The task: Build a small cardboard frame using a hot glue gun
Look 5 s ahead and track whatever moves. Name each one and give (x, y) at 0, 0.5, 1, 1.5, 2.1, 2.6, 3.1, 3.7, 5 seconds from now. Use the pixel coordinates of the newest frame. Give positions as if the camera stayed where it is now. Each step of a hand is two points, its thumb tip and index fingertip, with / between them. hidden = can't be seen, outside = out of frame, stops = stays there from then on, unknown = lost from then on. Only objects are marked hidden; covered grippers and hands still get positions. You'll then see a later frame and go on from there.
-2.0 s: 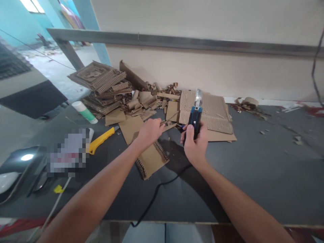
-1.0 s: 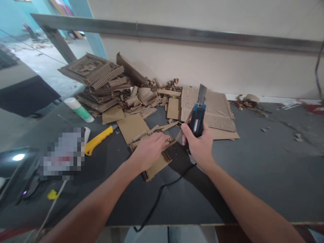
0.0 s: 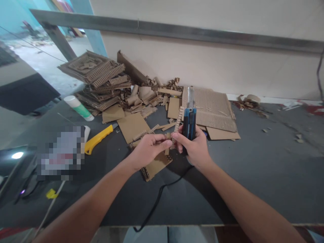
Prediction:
black and blue utility knife: (190, 119) (185, 122) (184, 123) (183, 123) (182, 123) (185, 123) (185, 123) (201, 113) (216, 119)
long corrugated cardboard strip: (177, 127) (172, 130) (169, 131) (166, 132) (169, 135) (170, 136) (170, 136) (182, 123) (193, 120)
short corrugated cardboard strip: (167, 138) (168, 145) (168, 146) (167, 147) (166, 148) (165, 149) (165, 149) (176, 129) hidden
left hand: (174, 141)/(173, 149) (176, 146)/(172, 150) (176, 144)/(168, 146) (174, 139)/(167, 144) (176, 146)/(168, 148) (175, 146)/(167, 149) (174, 148)/(166, 151) (182, 132)/(179, 137) (187, 127)/(181, 130)
right hand: (174, 134)/(180, 131) (171, 138)/(177, 131) (170, 137)/(176, 132) (169, 137)/(175, 132) (169, 138)/(175, 132) (170, 138)/(175, 132) (171, 137)/(177, 132) (186, 126)/(189, 124) (210, 127)/(208, 126)

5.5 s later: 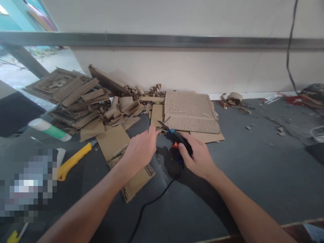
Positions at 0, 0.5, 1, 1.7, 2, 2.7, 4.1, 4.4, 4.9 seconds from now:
black and blue utility knife: (177, 137) (174, 139) (172, 141) (172, 143) (172, 144) (171, 145) (165, 154) (184, 140) (185, 139)
long corrugated cardboard strip: (160, 130) (158, 131) (158, 132) (158, 132) (159, 132) (158, 131) (141, 115) (155, 140) (163, 155)
left hand: (157, 133)/(154, 138) (157, 133)/(154, 137) (158, 136)/(155, 138) (156, 134)/(153, 137) (152, 140)/(156, 139) (154, 137)/(152, 137) (137, 123)/(131, 131) (143, 142)/(136, 150) (158, 154)/(150, 162)
right hand: (180, 145)/(177, 136) (179, 148)/(175, 137) (178, 151)/(175, 138) (178, 153)/(174, 140) (178, 153)/(174, 140) (177, 154)/(174, 143) (172, 161)/(167, 152) (173, 153)/(178, 151) (173, 153)/(177, 152)

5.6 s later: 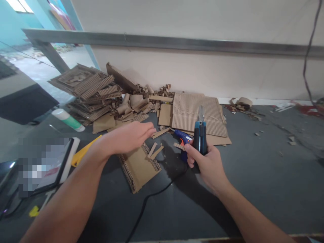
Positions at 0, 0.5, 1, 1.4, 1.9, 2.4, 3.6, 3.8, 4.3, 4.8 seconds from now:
black and blue utility knife: (200, 134) (189, 140) (195, 135) (201, 131) (203, 130) (201, 131) (199, 132) (198, 133) (192, 137) (187, 140)
long corrugated cardboard strip: (180, 146) (167, 148) (159, 139) (153, 132) (147, 125) (170, 144) (178, 145) (173, 147) (171, 149) (171, 150)
second long corrugated cardboard strip: hidden hidden hidden hidden (155, 126) (190, 144) (185, 140) (185, 143) (181, 145) (179, 148)
right hand: (184, 145)/(189, 147) (176, 152)/(182, 151) (184, 144)/(188, 145) (189, 138)/(193, 139) (192, 137)/(194, 139) (189, 141)/(190, 140) (184, 145)/(188, 141) (182, 148)/(188, 143) (179, 150)/(185, 146) (176, 154)/(180, 148)

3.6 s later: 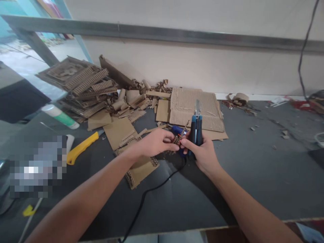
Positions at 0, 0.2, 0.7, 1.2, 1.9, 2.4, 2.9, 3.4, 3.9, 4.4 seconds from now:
black and blue utility knife: (196, 127) (195, 128) (190, 132) (184, 135) (182, 136) (182, 138) (185, 135) (189, 133) (184, 138) (188, 134)
long corrugated cardboard strip: (175, 140) (171, 143) (169, 144) (168, 145) (166, 148) (165, 151) (166, 149) (170, 153) (171, 159) (174, 151)
second long corrugated cardboard strip: (182, 135) (183, 138) (179, 141) (177, 143) (175, 143) (174, 145) (175, 143) (174, 150) (175, 157) (176, 152)
left hand: (182, 151)/(169, 149) (181, 153)/(172, 152) (180, 154)/(169, 155) (174, 154)/(173, 153) (174, 153)/(168, 152) (175, 155)/(168, 152) (176, 155)/(169, 153) (180, 167)/(169, 165) (180, 171)/(173, 169) (180, 161)/(169, 155)
right hand: (182, 141)/(186, 136) (179, 143)/(185, 138) (176, 146)/(182, 141) (173, 150)/(178, 143) (174, 149)/(178, 143) (174, 151)/(178, 143) (175, 151)/(179, 142) (177, 149)/(179, 145) (176, 157)/(177, 148) (177, 153)/(179, 146)

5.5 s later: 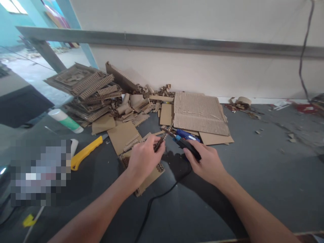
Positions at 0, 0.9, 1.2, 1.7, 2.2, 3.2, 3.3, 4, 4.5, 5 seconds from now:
black and blue utility knife: (184, 144) (184, 145) (183, 145) (182, 145) (182, 146) (175, 146) stops
long corrugated cardboard strip: (157, 145) (159, 141) (158, 139) (159, 138) (158, 138) (153, 139) (153, 139) hidden hidden hidden
second long corrugated cardboard strip: (165, 136) (167, 133) (167, 132) (165, 132) (164, 132) (159, 133) (159, 134) (159, 138) stops
left hand: (162, 143)/(160, 142) (161, 142)/(160, 142) (161, 140)/(159, 141) (161, 140)/(161, 135) (162, 139)/(160, 140) (157, 138)/(155, 136) (157, 138)/(155, 136) (161, 142)/(160, 140) stops
right hand: (186, 150)/(183, 143) (187, 151)/(184, 144) (187, 152)/(184, 145) (185, 152)/(184, 145) (185, 153)/(184, 146) (183, 159)/(175, 142) (183, 160)/(176, 142) stops

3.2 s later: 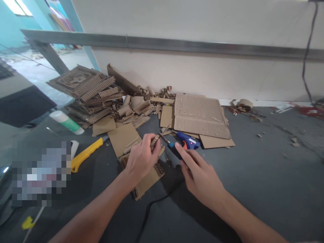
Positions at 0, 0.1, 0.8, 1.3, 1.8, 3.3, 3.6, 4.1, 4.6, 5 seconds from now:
long corrugated cardboard strip: (153, 142) (154, 142) hidden hidden hidden hidden hidden (152, 144) (147, 141) (144, 138)
second long corrugated cardboard strip: (159, 136) (159, 137) (160, 141) (159, 141) (159, 141) (160, 144) (160, 142) stops
left hand: (158, 141)/(155, 139) (158, 141)/(155, 139) (161, 145)/(161, 143) (160, 143)/(158, 141) (160, 143)/(159, 142) (162, 145)/(160, 145) (162, 144)/(160, 144) (157, 141)/(156, 139) (161, 146)/(160, 145) (159, 143)/(158, 142)

